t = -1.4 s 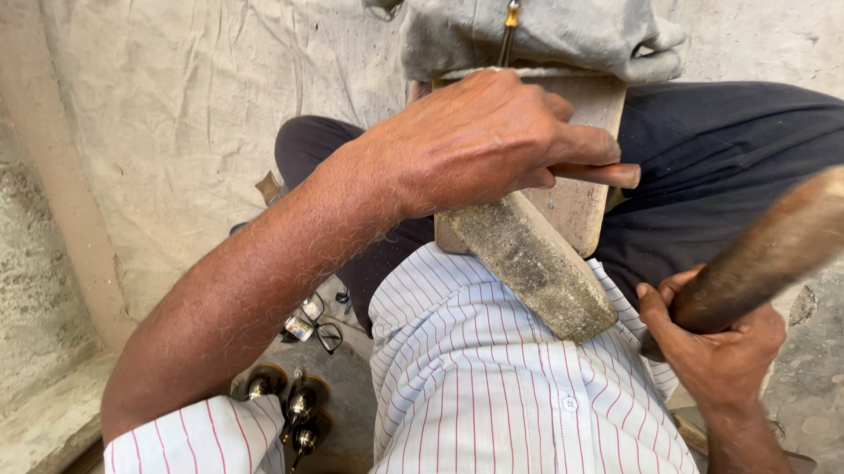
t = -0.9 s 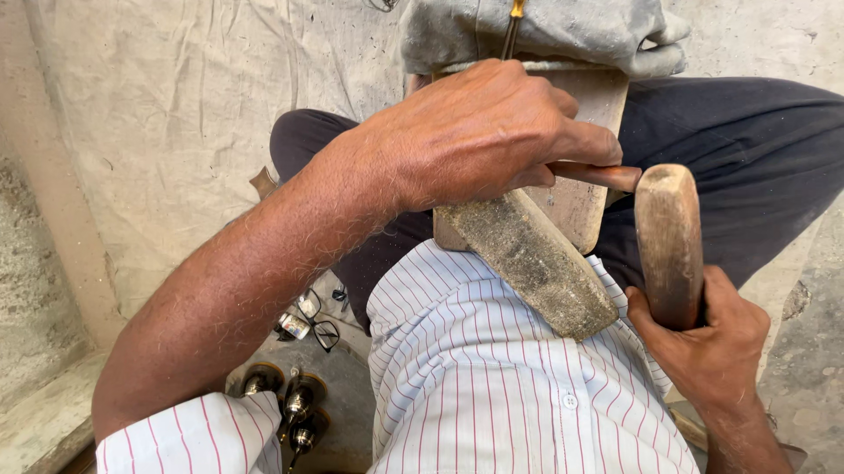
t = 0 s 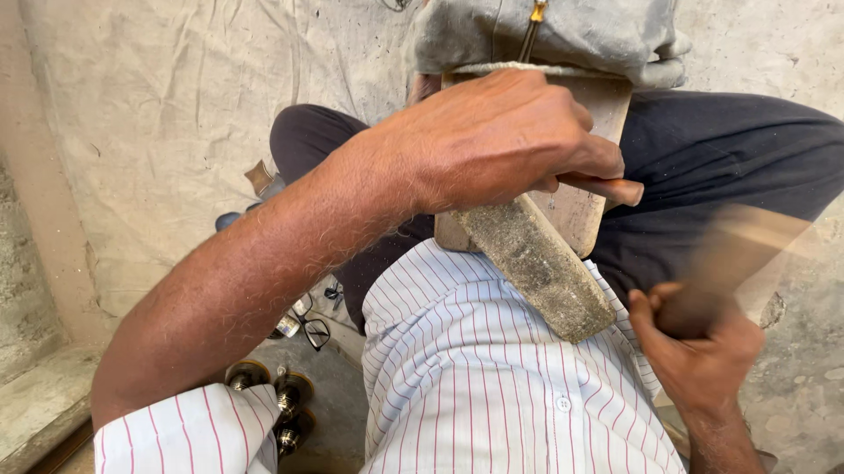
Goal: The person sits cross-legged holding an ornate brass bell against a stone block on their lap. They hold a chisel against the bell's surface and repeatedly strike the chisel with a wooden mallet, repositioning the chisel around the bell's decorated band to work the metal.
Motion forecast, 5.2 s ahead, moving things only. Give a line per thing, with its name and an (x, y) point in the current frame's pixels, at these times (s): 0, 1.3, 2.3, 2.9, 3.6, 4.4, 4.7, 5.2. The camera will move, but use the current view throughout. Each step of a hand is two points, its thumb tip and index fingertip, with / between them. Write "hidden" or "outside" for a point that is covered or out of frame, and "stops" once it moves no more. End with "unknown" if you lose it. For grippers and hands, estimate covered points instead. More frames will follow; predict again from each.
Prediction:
wooden mallet stick: (719, 270) (677, 280) (670, 249) (684, 243) (784, 148) (686, 165) (714, 155) (765, 161)
small brown chisel: (587, 183) hidden (339, 71) (454, 115) (530, 102) (561, 118) (565, 120) (573, 126)
ornate black and brass goblet-shaped bell: (525, 55) (491, 111) (476, 130) (490, 129) (489, 157) (487, 180) stops
left hand: (597, 200)/(594, 180) (475, 173)/(475, 116) (352, 81)/(345, 52) (463, 150)/(459, 94) (521, 144)/(550, 67) (535, 154)/(577, 87) (536, 159)/(589, 86) (542, 165)/(608, 95)
right hand: (635, 299)/(662, 300) (627, 290)/(644, 280) (604, 262)/(629, 250) (630, 270)/(648, 235) (684, 223)/(703, 197) (705, 231)/(722, 195) (698, 227)/(720, 199) (688, 240)/(720, 211)

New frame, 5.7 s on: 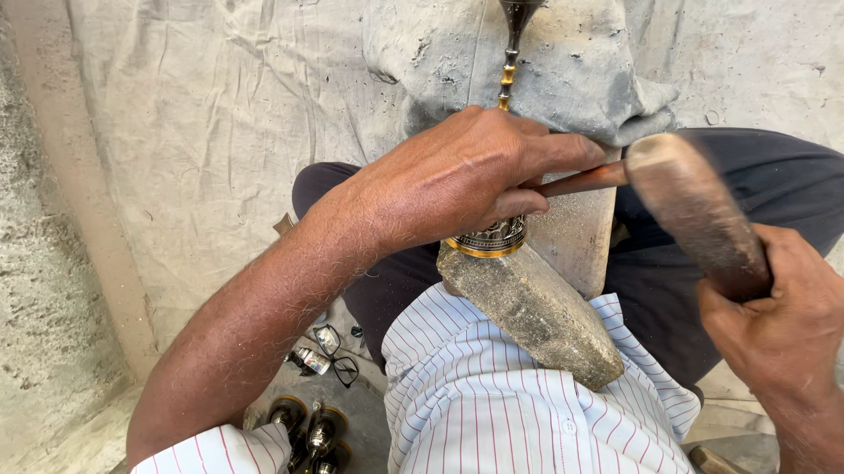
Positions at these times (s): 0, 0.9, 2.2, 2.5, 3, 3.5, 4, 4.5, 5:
wooden mallet stick: (702, 221) (701, 238) (772, 251) (780, 267) (789, 229) (780, 143) (731, 191) (777, 160) outside
small brown chisel: (564, 184) (569, 193) (577, 176) (580, 184) (536, 150) (532, 146) (539, 158) (551, 159) (559, 165)
ornate black and brass goblet-shaped bell: (489, 230) (488, 232) (485, 229) (485, 233) (498, 213) (503, 211) stops
left hand: (546, 211)/(600, 158) (552, 207)/(603, 164) (553, 206)/(610, 152) (560, 203)/(583, 172) (524, 192)/(554, 115) (525, 185)/(538, 115) (534, 192)/(555, 121) (538, 197)/(569, 121) (539, 201)/(579, 137)
right hand: (705, 263)/(729, 238) (698, 280)/(721, 266) (683, 283)/(704, 277) (687, 272)/(711, 268) (713, 270)/(751, 243) (724, 263)/(755, 234) (754, 264)/(782, 223) (750, 274)/(775, 251) (751, 282)/(792, 272)

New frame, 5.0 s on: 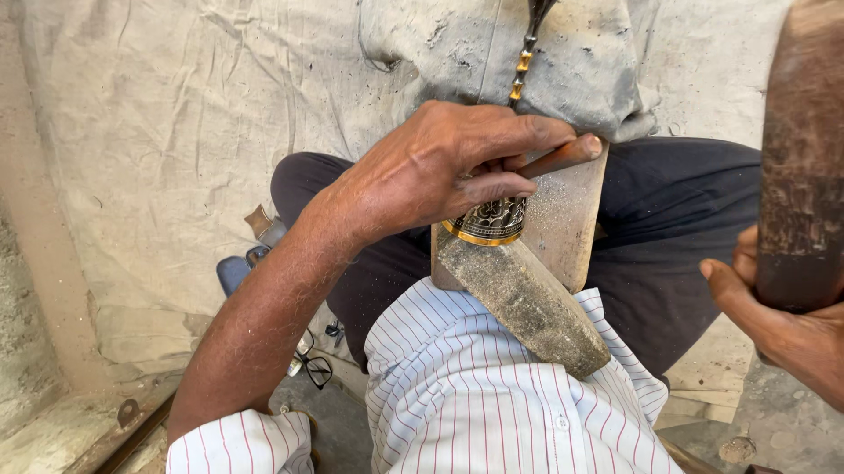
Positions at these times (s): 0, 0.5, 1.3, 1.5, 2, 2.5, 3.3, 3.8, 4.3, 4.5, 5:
wooden mallet stick: (804, 171) (737, 207) (803, 220) (732, 232) (784, 214) (760, 285) (739, 231) (718, 204) (768, 268) (771, 231) (715, 230)
small brown chisel: (550, 162) (555, 167) (557, 173) (556, 172) (563, 162) (570, 172) (557, 178) (554, 168) (544, 161) (552, 169) (532, 188)
left hand: (529, 197)/(571, 135) (533, 196)/(578, 136) (532, 196)/(584, 141) (530, 196)/(587, 140) (536, 193)/(590, 134) (552, 203)/(599, 141) (527, 205)/(578, 153) (526, 198)/(568, 138) (537, 188)/(563, 134) (534, 192)/(564, 142) (524, 217)/(548, 169)
right hand: (705, 279)/(740, 271) (692, 301)/(717, 283) (687, 314)/(708, 286) (687, 309)/(726, 279) (687, 307)/(722, 287) (663, 304)/(684, 287) (648, 305)/(679, 281) (670, 299)/(694, 269) (688, 291)/(710, 290) (691, 288)/(716, 266) (667, 298)/(700, 248)

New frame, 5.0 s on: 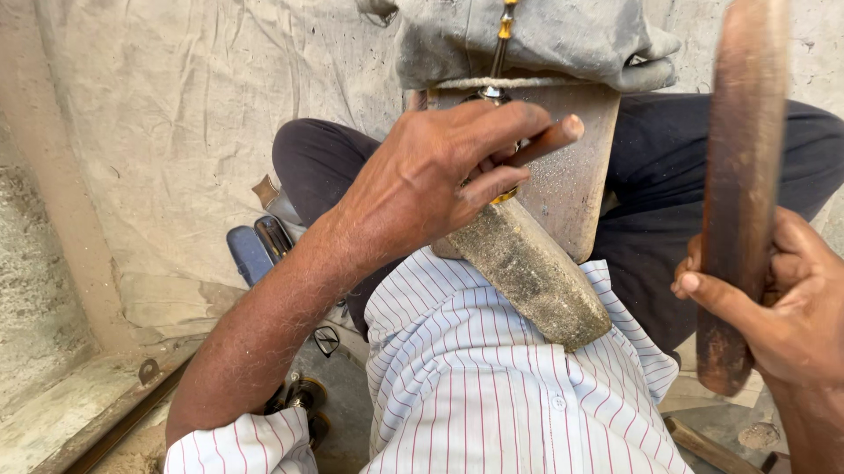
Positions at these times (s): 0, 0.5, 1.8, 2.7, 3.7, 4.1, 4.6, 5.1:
wooden mallet stick: (741, 198) (750, 219) (715, 200) (827, 154) (756, 198) (726, 210) (765, 207) outside
small brown chisel: (534, 149) (544, 172) (546, 149) (552, 144) (555, 150) (553, 154) (549, 157) (546, 157)
ornate black and brass goblet-shaped bell: (496, 165) (495, 111) (495, 105) (499, 103) (506, 102) (510, 99) stops
left hand: (526, 182)/(551, 126) (530, 189)/(571, 149) (533, 175)/(556, 117) (536, 172)/(561, 113) (539, 177)/(577, 120) (542, 179)/(575, 128) (535, 182)/(561, 135) (533, 186)/(560, 131)
right hand: (684, 271)/(723, 218) (768, 274)/(755, 269) (738, 278)/(759, 262) (733, 257)/(766, 247) (732, 279)/(767, 242) (731, 280)/(765, 247) (727, 284)/(761, 270) (753, 301)/(773, 284)

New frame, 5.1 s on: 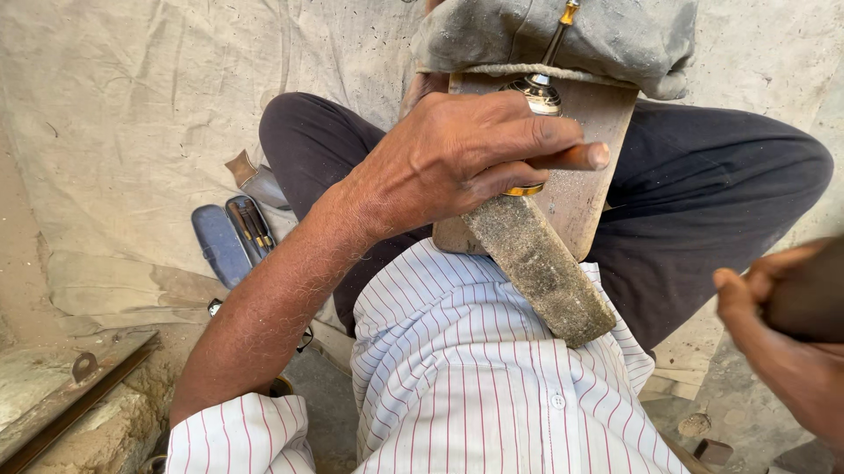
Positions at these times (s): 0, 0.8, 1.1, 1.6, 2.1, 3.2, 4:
wooden mallet stick: (811, 290) (793, 209) (828, 285) (827, 260) (769, 203) (724, 212) (714, 255)
small brown chisel: (561, 158) (561, 142) (563, 149) (566, 146) (561, 149) (551, 150) (416, 92)
ornate black and brass goblet-shaped bell: (533, 103) (523, 145) (523, 151) (524, 147) (525, 139) (524, 126) (499, 134)
left hand: (543, 186)/(580, 134) (543, 179)/(569, 126) (545, 178)/(574, 126) (543, 173)/(579, 117) (539, 177)/(570, 127) (532, 177)/(567, 128) (439, 114)/(419, 60)
right hand: (710, 306)/(727, 291) (722, 295)/(736, 288) (728, 284)/(757, 279) (709, 282)/(727, 285) (704, 292)/(744, 261) (710, 287)/(751, 267) (595, 221)/(628, 217)

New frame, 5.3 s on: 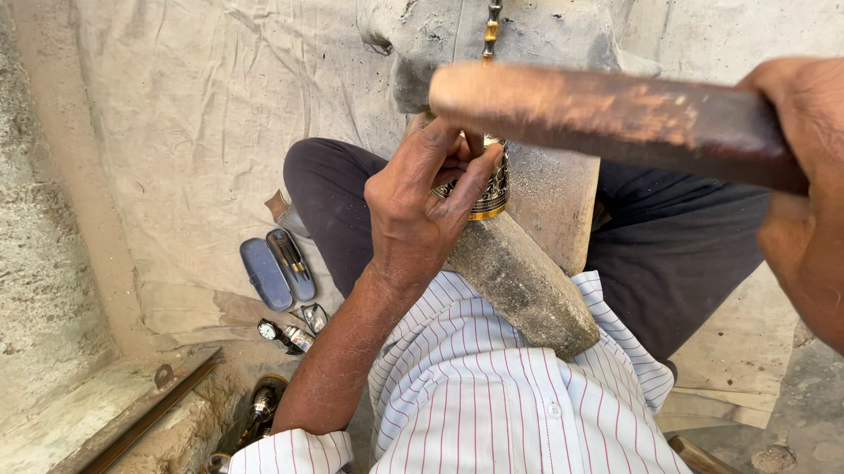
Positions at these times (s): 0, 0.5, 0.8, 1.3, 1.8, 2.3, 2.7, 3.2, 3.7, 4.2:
wooden mallet stick: (633, 121) (638, 99) (667, 63) (651, 81) (655, 95) (694, 76) (698, 84) (686, 97) (678, 77) (663, 88)
small brown chisel: (473, 142) (475, 132) (477, 130) (478, 130) (480, 132) (477, 137) (479, 127) (478, 150) (489, 139) (496, 139)
left hand: (495, 155)/(470, 114) (496, 153)/(474, 100) (494, 151)/(472, 97) (496, 151)/(474, 92) (496, 150)/(475, 98) (498, 152)/(475, 107) (497, 154)/(475, 101) (496, 169)/(478, 122) (503, 166)/(485, 115) (505, 163)/(490, 108)
right hand: (771, 141)/(746, 67) (807, 162)/(770, 64) (764, 128)/(754, 67) (756, 124)/(752, 57) (778, 149)/(755, 78) (757, 147)/(752, 102) (739, 150)/(749, 131) (664, 171)/(684, 152) (736, 157)/(747, 92) (731, 142)/(740, 89)

